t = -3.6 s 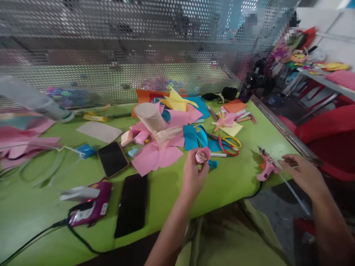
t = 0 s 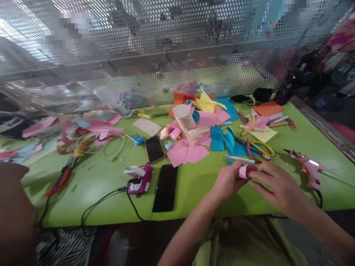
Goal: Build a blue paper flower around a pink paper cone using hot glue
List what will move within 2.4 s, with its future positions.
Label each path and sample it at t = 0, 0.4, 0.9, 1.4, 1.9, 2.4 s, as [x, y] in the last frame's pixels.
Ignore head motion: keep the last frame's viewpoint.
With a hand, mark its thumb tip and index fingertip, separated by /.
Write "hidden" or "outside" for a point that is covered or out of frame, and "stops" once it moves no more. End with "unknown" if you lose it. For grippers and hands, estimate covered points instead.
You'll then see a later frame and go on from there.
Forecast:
left hand: [251, 180]/[246, 172] [256, 182]/[250, 168] [256, 181]/[250, 164] [254, 180]/[248, 171] [256, 180]/[249, 167] [256, 179]/[251, 167]
right hand: [252, 179]/[247, 176] [252, 178]/[245, 172] [250, 179]/[240, 170] [252, 178]/[245, 175] [251, 177]/[244, 171] [251, 178]/[243, 172]

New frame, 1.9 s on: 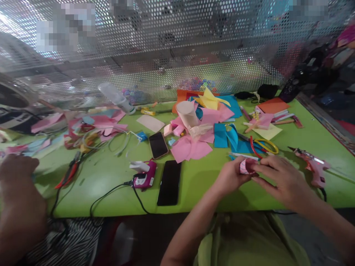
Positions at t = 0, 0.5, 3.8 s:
left hand: [260, 177]/[253, 165] [259, 176]/[254, 165] [247, 167]/[246, 160]

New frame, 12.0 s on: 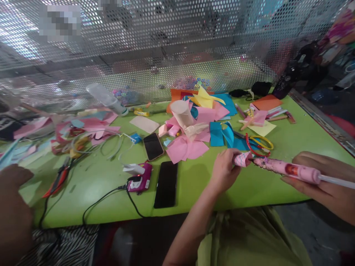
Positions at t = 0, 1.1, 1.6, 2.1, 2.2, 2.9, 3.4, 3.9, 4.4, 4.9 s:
pink paper cone: [243, 159] [222, 148] [229, 155] [230, 157] [230, 157] [231, 154] [224, 151] stops
pink hot glue gun: [288, 169] [324, 146] [310, 142] [302, 148] stops
curled blue paper petals: hidden [239, 161] [239, 161] [239, 161] [239, 161] [246, 152] [244, 151] [241, 152] [240, 152] [239, 151]
left hand: [240, 164]/[241, 156] [230, 151]/[224, 148] [223, 162]/[231, 155] [223, 162]/[229, 158] [224, 162]/[229, 158] [243, 162]/[236, 158] [245, 156]/[237, 153] [242, 155]/[234, 147] [243, 157]/[231, 152] [242, 156]/[234, 154]
right hand: [287, 174]/[301, 182] [308, 150]/[306, 157] [302, 142]/[297, 150] [302, 150]/[310, 156] [301, 149]/[307, 152] [243, 158]/[245, 150] [240, 154]/[244, 152] [238, 158]/[240, 157] [236, 158]/[238, 151] [241, 154]/[237, 147]

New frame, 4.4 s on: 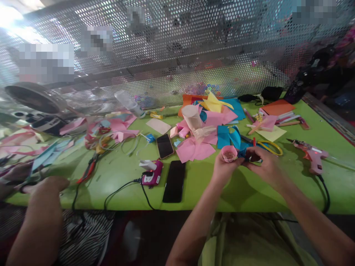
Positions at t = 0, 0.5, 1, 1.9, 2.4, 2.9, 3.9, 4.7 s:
pink paper cone: [229, 154] [230, 154] [229, 155] [230, 155] [237, 161] [228, 154] [239, 158] [238, 159]
curled blue paper petals: [246, 156] [245, 154] [245, 151] [247, 149] [248, 148] [250, 149] [260, 148] [247, 154]
left hand: [248, 160]/[237, 154] [247, 158]/[239, 157] [248, 159]/[237, 156] [245, 158]/[240, 154] [243, 161]/[242, 156] [246, 157]/[243, 154] [248, 162]/[243, 158] [249, 165]/[243, 161]
right hand: [242, 161]/[243, 154] [246, 158]/[243, 151] [248, 155]/[249, 154] [246, 154]/[249, 152] [243, 154]/[249, 150] [245, 155]/[245, 151] [252, 152]/[252, 147] [240, 160]/[239, 153]

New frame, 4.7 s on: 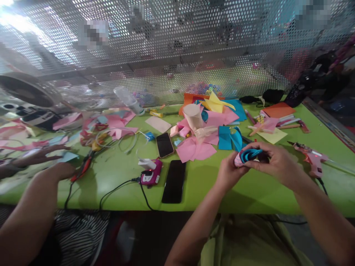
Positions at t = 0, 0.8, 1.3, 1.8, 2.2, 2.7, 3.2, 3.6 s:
left hand: [251, 166]/[245, 162] [261, 173]/[251, 160] [262, 176]/[251, 166] [262, 176]/[252, 161] [242, 156]/[247, 163] [242, 155]/[249, 162] [247, 157]/[246, 163] [251, 162]/[246, 161]
right hand: [243, 161]/[243, 154] [249, 156]/[245, 153] [249, 157]/[246, 145] [250, 156]/[250, 153] [253, 155]/[252, 149] [254, 155]/[256, 150] [258, 150]/[250, 145] [250, 156]/[251, 145]

